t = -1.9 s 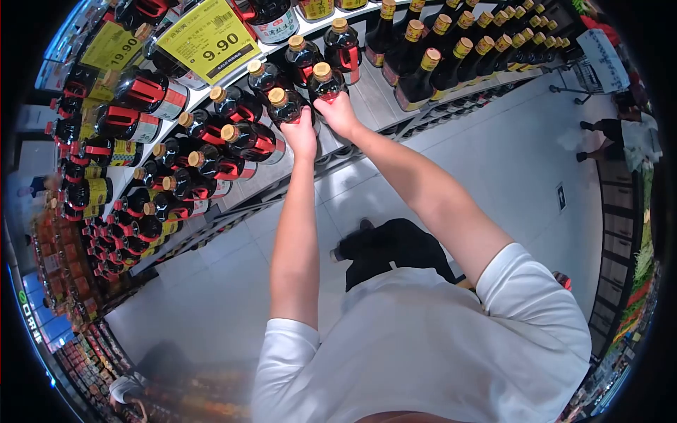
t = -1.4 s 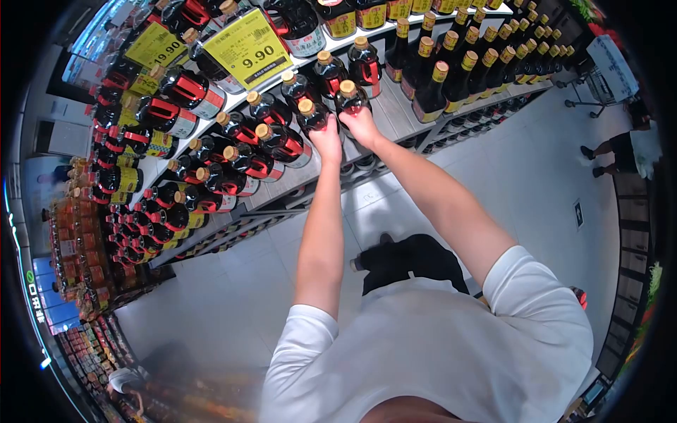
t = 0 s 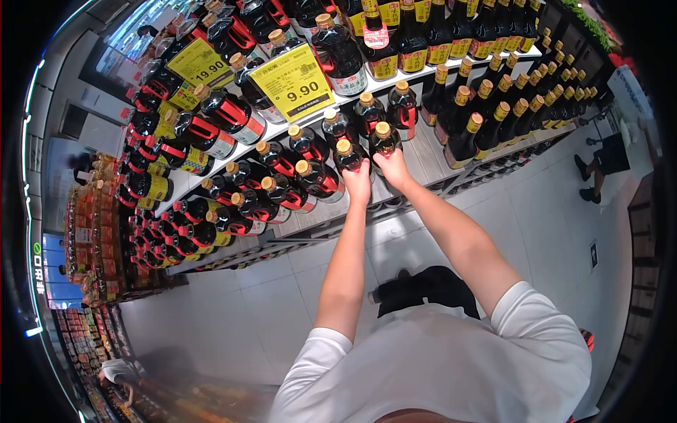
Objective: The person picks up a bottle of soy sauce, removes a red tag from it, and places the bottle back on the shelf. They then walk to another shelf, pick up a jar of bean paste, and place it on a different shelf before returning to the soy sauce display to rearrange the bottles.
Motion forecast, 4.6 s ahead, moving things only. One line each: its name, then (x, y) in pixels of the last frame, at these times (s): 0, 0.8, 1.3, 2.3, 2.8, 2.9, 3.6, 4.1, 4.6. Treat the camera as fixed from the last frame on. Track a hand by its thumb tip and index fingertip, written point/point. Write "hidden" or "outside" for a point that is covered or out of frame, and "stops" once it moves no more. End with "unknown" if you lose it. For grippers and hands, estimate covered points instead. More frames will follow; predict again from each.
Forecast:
left hand: (366, 159)/(367, 163) (365, 158)/(365, 162) (366, 158)/(367, 164) (365, 161)/(365, 163) (364, 162)/(359, 159) (365, 162)/(360, 160) (364, 162)/(365, 161) (364, 175)/(370, 165) (365, 174)/(373, 171)

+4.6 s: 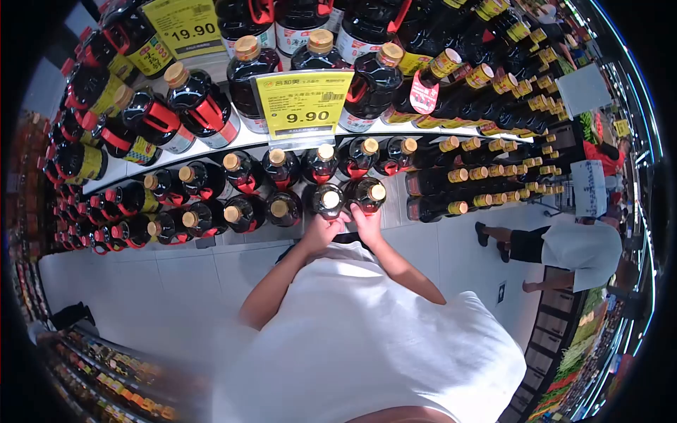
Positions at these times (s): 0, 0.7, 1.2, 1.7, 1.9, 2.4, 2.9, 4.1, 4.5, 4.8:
dark soy sauce bottle with gold cap and red handle: (325, 201) (311, 205) stops
right hand: (353, 204)/(352, 203) (354, 211)/(355, 212) (357, 213)/(357, 212) (359, 215)/(356, 216) (364, 219)/(361, 223) (357, 226)/(357, 224) (362, 220)/(356, 211) (357, 225)/(351, 222) (356, 216)/(352, 209) (355, 216)/(353, 212)

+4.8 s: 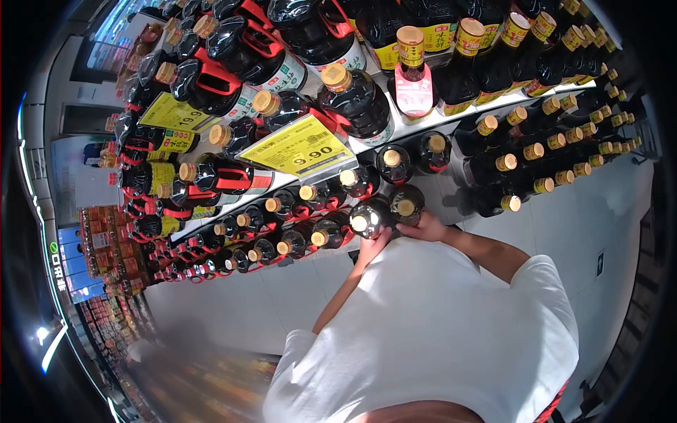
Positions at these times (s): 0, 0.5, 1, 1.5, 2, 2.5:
left hand: (387, 229)/(384, 236) (388, 229)/(382, 237) (390, 231)/(385, 235) (374, 233)/(387, 238) (358, 250)/(359, 249) (321, 317)/(328, 316)
right hand: (399, 228)/(398, 224) (398, 228)/(399, 225) (399, 228)/(397, 218) (414, 214)/(411, 230) (446, 255)/(454, 252) (400, 265)/(408, 260)

